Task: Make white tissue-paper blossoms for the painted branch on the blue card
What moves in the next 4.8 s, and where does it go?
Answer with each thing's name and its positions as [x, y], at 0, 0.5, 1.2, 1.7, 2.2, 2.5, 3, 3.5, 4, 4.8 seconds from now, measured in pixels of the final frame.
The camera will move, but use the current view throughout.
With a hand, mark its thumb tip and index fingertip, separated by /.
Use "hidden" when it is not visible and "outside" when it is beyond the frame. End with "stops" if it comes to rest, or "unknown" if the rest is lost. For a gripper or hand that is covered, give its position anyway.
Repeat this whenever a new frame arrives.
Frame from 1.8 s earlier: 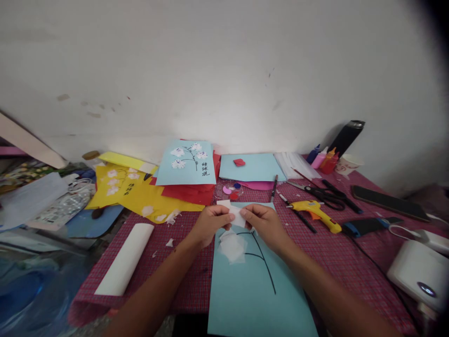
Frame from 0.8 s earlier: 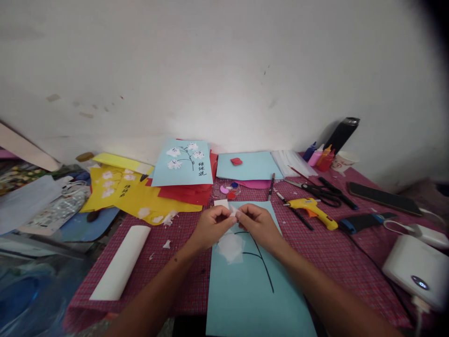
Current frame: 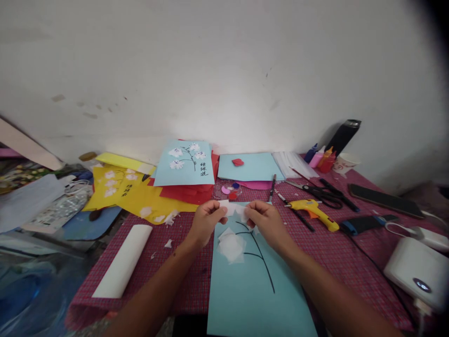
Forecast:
stack of white tissue squares: [224, 202] [224, 202] [224, 202] [226, 209] [226, 209] [229, 203] [237, 211] [235, 210] [236, 212] [232, 207]
thin white tissue piece: [239, 210] [229, 240] hidden hidden hidden hidden hidden hidden hidden hidden
thin white tissue piece: [229, 209] [218, 204] [233, 239] hidden hidden hidden hidden hidden hidden hidden
left hand: [226, 209]/[223, 215] [218, 202]/[216, 207] [230, 233]/[230, 237] [221, 214]/[225, 209] [222, 205]/[223, 208] [224, 199]/[226, 203] [231, 213]/[236, 214] [230, 213]/[232, 217] [231, 215]/[229, 217] [229, 211]/[224, 213]
right hand: [247, 211]/[249, 218] [236, 240]/[236, 246] [252, 206]/[251, 214] [256, 203]/[256, 210] [254, 204]/[255, 211] [250, 206]/[248, 210] [241, 209]/[245, 216] [240, 211]/[240, 216] [240, 210]/[244, 220] [236, 218]/[240, 210]

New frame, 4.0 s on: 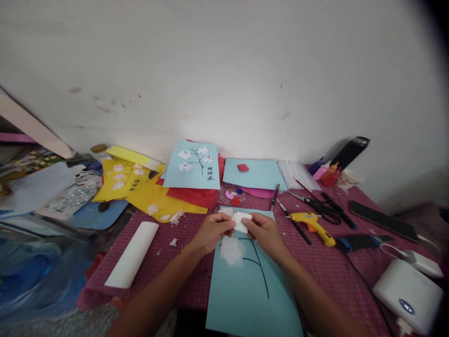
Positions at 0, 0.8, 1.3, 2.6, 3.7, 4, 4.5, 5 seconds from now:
right hand: [244, 219]/[246, 229] [240, 226]/[243, 218] [239, 226]/[235, 225] [243, 223]/[240, 223] [240, 223]/[241, 227] [242, 222]/[242, 226] [238, 225]/[239, 225] [241, 223]/[239, 230]

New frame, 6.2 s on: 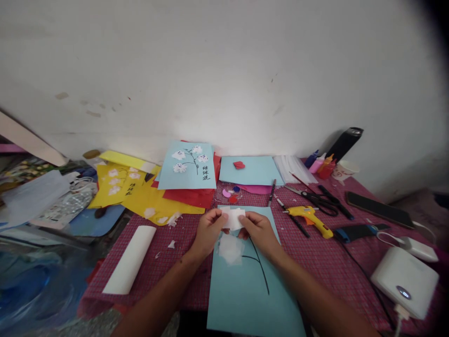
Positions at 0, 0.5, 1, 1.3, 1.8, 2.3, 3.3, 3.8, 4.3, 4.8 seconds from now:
stack of white tissue squares: [235, 218] [237, 213] [238, 213] [238, 213] [236, 214] [235, 219] [236, 221] [234, 229] [242, 213] [232, 221]
thin white tissue piece: hidden hidden hidden hidden hidden hidden hidden [224, 211] [231, 244] hidden
left hand: [228, 215]/[228, 220] [227, 214]/[226, 218] [227, 215]/[226, 218] [227, 214]/[226, 218] [232, 221]/[231, 219] [228, 217]/[227, 217] [229, 219]/[228, 219] [222, 213]/[221, 215] [219, 257]/[232, 251] [230, 219]/[232, 217]
right hand: [240, 216]/[237, 223] [245, 212]/[240, 218] [246, 211]/[242, 218] [247, 211]/[242, 219] [243, 216]/[240, 223] [240, 216]/[242, 228] [239, 231]/[234, 228] [239, 235]/[235, 234] [244, 216]/[246, 222] [237, 222]/[236, 230]

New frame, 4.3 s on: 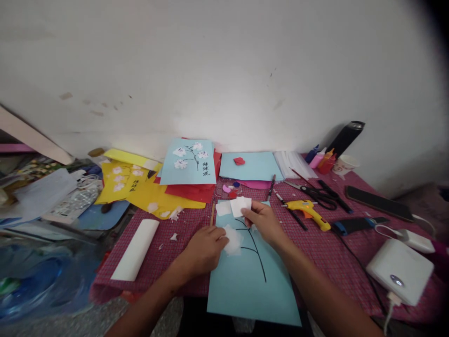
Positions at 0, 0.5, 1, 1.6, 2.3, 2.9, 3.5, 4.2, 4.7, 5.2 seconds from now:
stack of white tissue squares: [241, 207] [231, 214] [231, 215] [233, 215] [229, 218] [229, 216] [232, 218] stops
left hand: [219, 248]/[231, 243] [228, 212]/[231, 210] [223, 211]/[225, 211] [228, 217]/[230, 213] [228, 216]/[230, 220] [233, 221]/[232, 219] [228, 218]/[229, 223] [226, 222]/[225, 228] [229, 223]/[224, 231] unknown
right hand: [243, 210]/[245, 215] [236, 215]/[235, 223] [237, 212]/[240, 222] [240, 210]/[243, 221] [241, 221]/[233, 210] [237, 214]/[235, 217] [238, 212]/[235, 213] [235, 216]/[234, 218] stops

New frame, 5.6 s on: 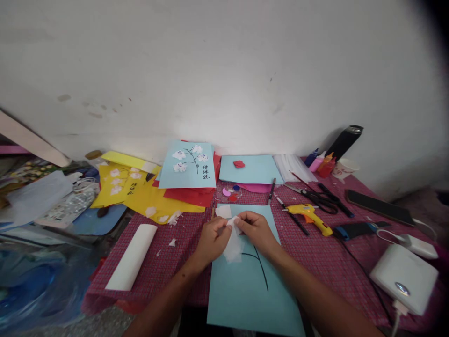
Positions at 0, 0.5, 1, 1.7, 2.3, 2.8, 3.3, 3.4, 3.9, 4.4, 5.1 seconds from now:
stack of white tissue squares: [233, 225] [234, 224] [234, 223] [228, 216] [214, 209] [229, 220] [216, 215] [217, 217] [227, 224] [231, 224] [232, 226]
left hand: [231, 226]/[230, 235] [229, 225]/[229, 233] [228, 223]/[228, 230] [224, 216]/[226, 221] [213, 210]/[215, 214] [226, 219]/[227, 223] [213, 211]/[213, 205] [218, 213]/[216, 207] [232, 226]/[229, 213] [228, 221]/[229, 211] [228, 220]/[234, 222]
right hand: [236, 219]/[237, 225] [237, 217]/[237, 223] [239, 214]/[240, 221] [243, 212]/[242, 217] [236, 231]/[234, 233] [238, 219]/[236, 216] unknown

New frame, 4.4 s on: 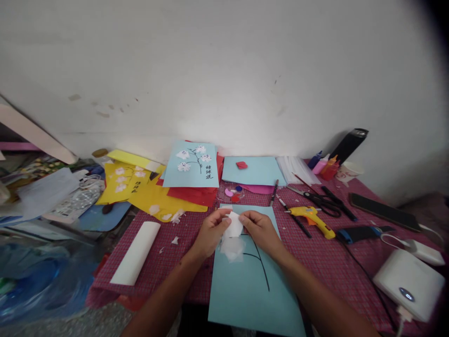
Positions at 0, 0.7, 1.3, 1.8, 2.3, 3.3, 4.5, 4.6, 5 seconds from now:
left hand: [231, 220]/[232, 211] [230, 219]/[237, 222] [233, 222]/[234, 226] [232, 221]/[232, 224] [235, 224]/[235, 229] [233, 222]/[232, 228] [233, 222]/[230, 232] stops
right hand: [242, 217]/[241, 225] [242, 216]/[244, 226] [238, 221]/[242, 228] [239, 220]/[240, 230] [240, 218]/[244, 230] [243, 216]/[242, 214] [242, 225]/[241, 226] [240, 226]/[237, 226] [238, 226]/[237, 226]

